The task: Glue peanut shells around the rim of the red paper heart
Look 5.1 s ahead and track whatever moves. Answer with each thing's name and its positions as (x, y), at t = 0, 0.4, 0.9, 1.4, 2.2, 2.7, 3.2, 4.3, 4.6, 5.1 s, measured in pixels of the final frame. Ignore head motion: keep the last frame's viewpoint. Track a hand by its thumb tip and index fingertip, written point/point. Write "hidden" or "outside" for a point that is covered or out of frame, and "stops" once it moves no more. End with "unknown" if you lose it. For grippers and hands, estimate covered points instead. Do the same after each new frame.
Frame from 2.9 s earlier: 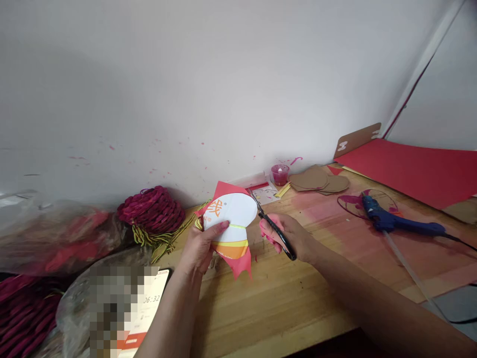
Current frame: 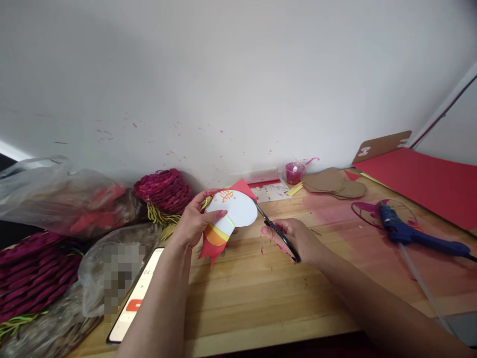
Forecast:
white heart template with red paper backing: (228, 216) (230, 219) (230, 221) (229, 216) (231, 221) (231, 218) (232, 219) (227, 222) (230, 226) (228, 228)
left hand: (228, 212)/(219, 193) (229, 217)/(223, 195) (229, 219)/(225, 196) (228, 213)/(213, 190) (231, 219)/(225, 198) (230, 215)/(221, 199) (232, 215)/(223, 197) (227, 219)/(223, 198) (231, 223)/(229, 200) (228, 225)/(226, 203)
right hand: (260, 232)/(281, 241) (259, 229)/(275, 242) (260, 232)/(277, 242) (261, 232)/(277, 240) (262, 233)/(276, 242) (260, 233)/(278, 241) (261, 232)/(278, 241) (259, 239)/(279, 244) (260, 238)/(279, 245) (260, 243)/(281, 244)

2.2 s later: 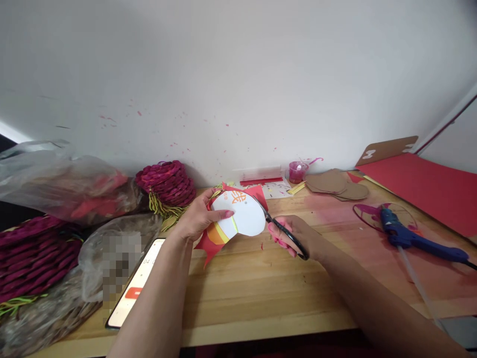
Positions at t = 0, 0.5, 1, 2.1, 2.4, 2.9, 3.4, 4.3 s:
white heart template with red paper backing: (234, 216) (234, 213) (235, 214) (230, 216) (233, 221) (230, 222) (234, 228) (234, 236)
black-handled scissors: (279, 226) (276, 225) (276, 225) (273, 228) (274, 228) (274, 230) (274, 230) (274, 235)
left hand: (235, 213)/(229, 193) (233, 209)/(224, 193) (235, 210)/(227, 191) (230, 214)/(227, 192) (234, 217)/(233, 194) (231, 219)/(229, 198) (235, 226)/(237, 203) (234, 233)/(238, 209)
right hand: (264, 229)/(278, 239) (262, 229)/(279, 238) (263, 228)/(280, 238) (261, 235)/(280, 241) (262, 234)/(280, 242) (262, 238)/(282, 241) (262, 239)/(282, 244) (262, 244)/(282, 243)

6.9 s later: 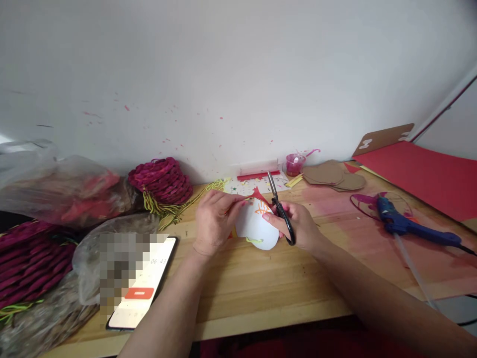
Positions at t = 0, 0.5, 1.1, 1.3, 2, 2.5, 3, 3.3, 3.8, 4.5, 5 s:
white heart template with red paper backing: (253, 221) (259, 202) (252, 205) (254, 204) (237, 197) (236, 196) (242, 200) (242, 199) (243, 200) (236, 197) (236, 196)
black-handled scissors: (279, 208) (286, 205) (278, 219) (282, 217) (279, 211) (274, 216) (278, 211) (278, 210) (278, 211) (278, 216) (277, 216)
left hand: (246, 201)/(245, 201) (241, 193)/(242, 206) (258, 203)/(249, 215) (256, 203)/(241, 206) (245, 195)/(238, 187) (243, 193)/(233, 187) (250, 198)/(239, 189) (250, 198)/(240, 189) (250, 199)/(239, 188) (244, 197)/(234, 188) (244, 197)/(233, 190)
right hand: (261, 217)/(272, 219) (273, 209)/(284, 213) (267, 218)/(274, 221) (262, 222)/(273, 220) (261, 217)/(272, 222) (260, 219)/(269, 232) (267, 208)/(270, 227) (266, 209)/(271, 227) (265, 211)/(274, 227) (262, 218)/(280, 226) (261, 220)/(281, 227)

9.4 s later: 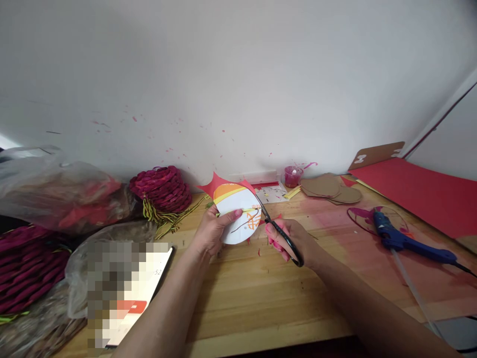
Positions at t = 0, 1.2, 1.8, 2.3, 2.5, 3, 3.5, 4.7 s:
white heart template with red paper backing: (237, 210) (241, 216) (241, 215) (241, 215) (240, 215) (237, 216) (237, 219) (237, 225)
left hand: (245, 212)/(236, 201) (249, 218)/(242, 207) (250, 217)/(242, 207) (249, 218)/(242, 207) (247, 218)/(240, 208) (246, 220)/(241, 210) (245, 225)/(240, 213) (243, 234)/(244, 225)

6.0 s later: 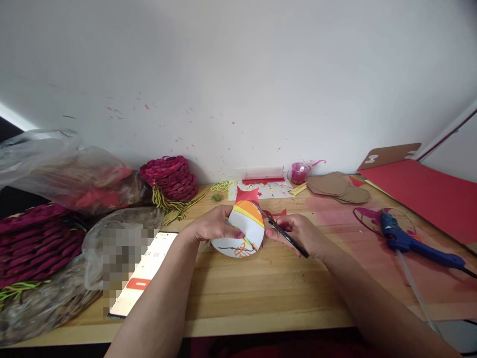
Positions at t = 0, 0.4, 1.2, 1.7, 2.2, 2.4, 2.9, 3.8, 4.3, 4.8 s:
white heart template with red paper backing: (242, 227) (243, 232) (243, 212) (246, 210) (246, 211) (246, 210) (246, 211) (245, 212) (252, 222) (265, 196)
black-handled scissors: (282, 232) (279, 234) (289, 212) (282, 222) (279, 223) (278, 222) (280, 224) (280, 225) (285, 211) (299, 204)
left hand: (245, 238)/(251, 224) (244, 245)/(249, 235) (248, 222)/(246, 210) (252, 217)/(249, 207) (252, 216)/(248, 206) (252, 217)/(248, 207) (252, 217)/(249, 208) (254, 218)/(251, 210) (258, 231)/(259, 219) (251, 198)/(257, 200)
right hand: (265, 233)/(282, 239) (264, 237)/(285, 239) (269, 218)/(276, 224) (265, 225)/(279, 235) (266, 224)/(279, 236) (266, 223)/(277, 235) (265, 226)/(278, 237) (264, 224)/(279, 239) (267, 218)/(276, 226) (276, 205)/(279, 210)

